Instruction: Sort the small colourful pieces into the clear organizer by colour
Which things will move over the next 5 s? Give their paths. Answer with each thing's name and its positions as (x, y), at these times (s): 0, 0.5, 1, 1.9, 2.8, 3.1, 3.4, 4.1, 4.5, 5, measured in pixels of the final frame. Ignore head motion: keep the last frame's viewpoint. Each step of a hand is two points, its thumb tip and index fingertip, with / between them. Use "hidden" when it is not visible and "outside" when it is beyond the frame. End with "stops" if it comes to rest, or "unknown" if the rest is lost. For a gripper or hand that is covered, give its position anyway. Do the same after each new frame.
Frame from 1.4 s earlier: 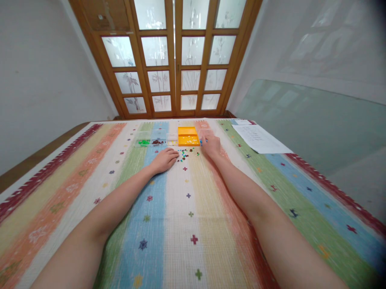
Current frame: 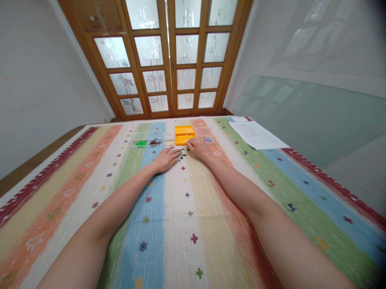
small dark red piece: hidden hidden hidden (176, 160) (176, 160) (176, 160) (176, 160) (176, 160) (176, 160) (157, 144)
left hand: (178, 160)/(183, 155) (170, 153)/(174, 153) (171, 157)/(176, 155) (169, 155)/(173, 153) (168, 155)/(172, 153) (168, 155)/(172, 153) (168, 156)/(172, 153) (174, 160)/(176, 159) (177, 161)/(177, 161) (160, 146)/(161, 146)
right hand: (188, 143)/(188, 148) (179, 154)/(178, 156) (180, 154)/(179, 156) (182, 147)/(179, 148) (188, 139)/(184, 139) (202, 132)/(198, 134) (205, 131)/(201, 137) (193, 138)/(191, 145) (189, 139)/(188, 147) (187, 140)/(188, 147)

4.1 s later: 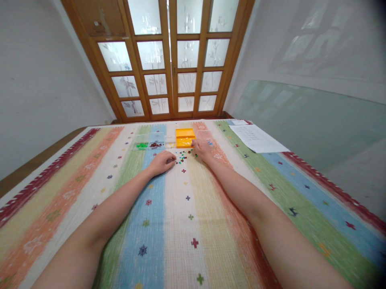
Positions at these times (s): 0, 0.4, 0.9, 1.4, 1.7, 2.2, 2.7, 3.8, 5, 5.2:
small dark red piece: (176, 163) (177, 163) (158, 146) hidden hidden hidden hidden hidden hidden hidden
left hand: (174, 163)/(176, 162) (177, 164)/(178, 164) (161, 148)/(162, 149) (160, 149)/(163, 143) (167, 155)/(170, 154) (168, 156)/(172, 156) (175, 164)/(179, 158) (170, 160)/(174, 157) stops
right hand: (193, 140)/(192, 147) (189, 142)/(189, 150) (188, 143)/(188, 150) (185, 146)/(186, 151) (177, 158)/(174, 157) (177, 156)/(175, 155) (203, 137)/(200, 138) (176, 159)/(174, 160) (177, 155)/(174, 155) (182, 148)/(179, 148)

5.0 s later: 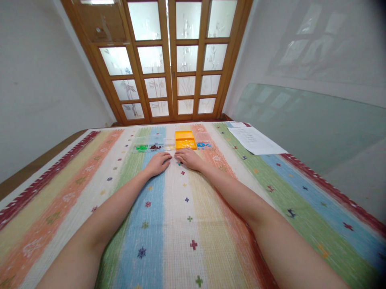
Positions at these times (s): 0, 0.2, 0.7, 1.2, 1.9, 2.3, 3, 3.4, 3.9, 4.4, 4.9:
left hand: (170, 162)/(173, 158) (169, 162)/(173, 159) (173, 164)/(177, 160) (177, 167)/(183, 163) (180, 170)/(185, 168) (178, 168)/(184, 166) (180, 172)/(185, 167) (180, 170)/(185, 166) (179, 167)/(183, 165) (178, 165)/(182, 166) (176, 163)/(179, 163)
right hand: (176, 157)/(173, 157) (181, 150)/(178, 150) (191, 143)/(189, 144) (189, 145)/(186, 146) (186, 149)/(187, 154) stops

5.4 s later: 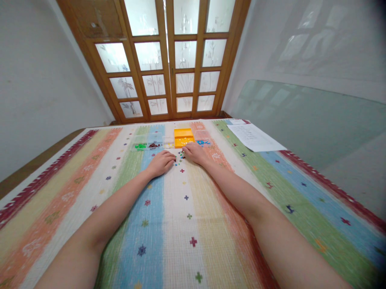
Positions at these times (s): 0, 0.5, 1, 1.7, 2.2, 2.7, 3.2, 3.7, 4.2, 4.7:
small dark red piece: (175, 161) (175, 161) hidden hidden hidden (155, 144) hidden hidden hidden hidden
left hand: (175, 161)/(178, 161) (175, 162)/(179, 161) (175, 163)/(180, 161) (175, 163)/(179, 160) (166, 155)/(170, 151) (154, 148)/(158, 144) (157, 151)/(159, 145) (168, 159)/(173, 157) stops
right hand: (184, 148)/(185, 153) (184, 148)/(185, 153) (183, 148)/(185, 153) (183, 148)/(184, 153) (183, 148)/(184, 153) (183, 148)/(184, 153) (174, 159)/(171, 158) (175, 156)/(173, 157) (178, 152)/(178, 155) (179, 152)/(178, 155)

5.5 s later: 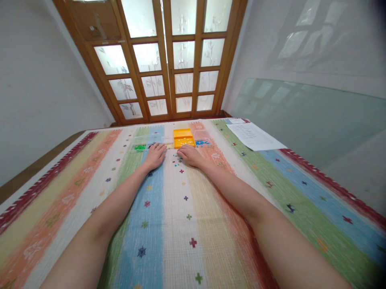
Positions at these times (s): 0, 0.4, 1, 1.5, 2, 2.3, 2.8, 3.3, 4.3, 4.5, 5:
left hand: (165, 153)/(168, 147) (169, 158)/(173, 155) (171, 161)/(175, 157) (172, 162)/(177, 158) (170, 160)/(174, 158) (175, 163)/(179, 160) (173, 161)/(178, 159) (171, 160)/(176, 160) (170, 160)/(173, 162) (169, 159)/(172, 161) (168, 157)/(171, 158)

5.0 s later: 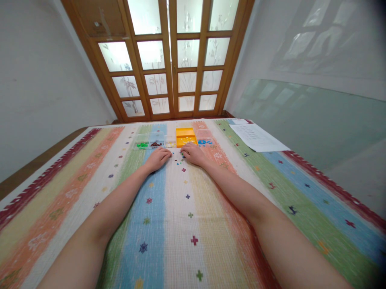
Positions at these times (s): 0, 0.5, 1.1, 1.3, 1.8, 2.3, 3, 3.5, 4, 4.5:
small green piece: (171, 157) (171, 157) (154, 151) (150, 149) (139, 145) hidden hidden hidden hidden hidden
small dark red piece: (176, 161) (176, 161) (176, 161) (176, 161) (176, 161) (176, 161) (176, 161) (168, 151) (159, 142) hidden
left hand: (170, 156)/(173, 157) (171, 159)/(174, 158) (169, 159)/(168, 160) (164, 153)/(165, 153) (138, 144)/(139, 141) unknown

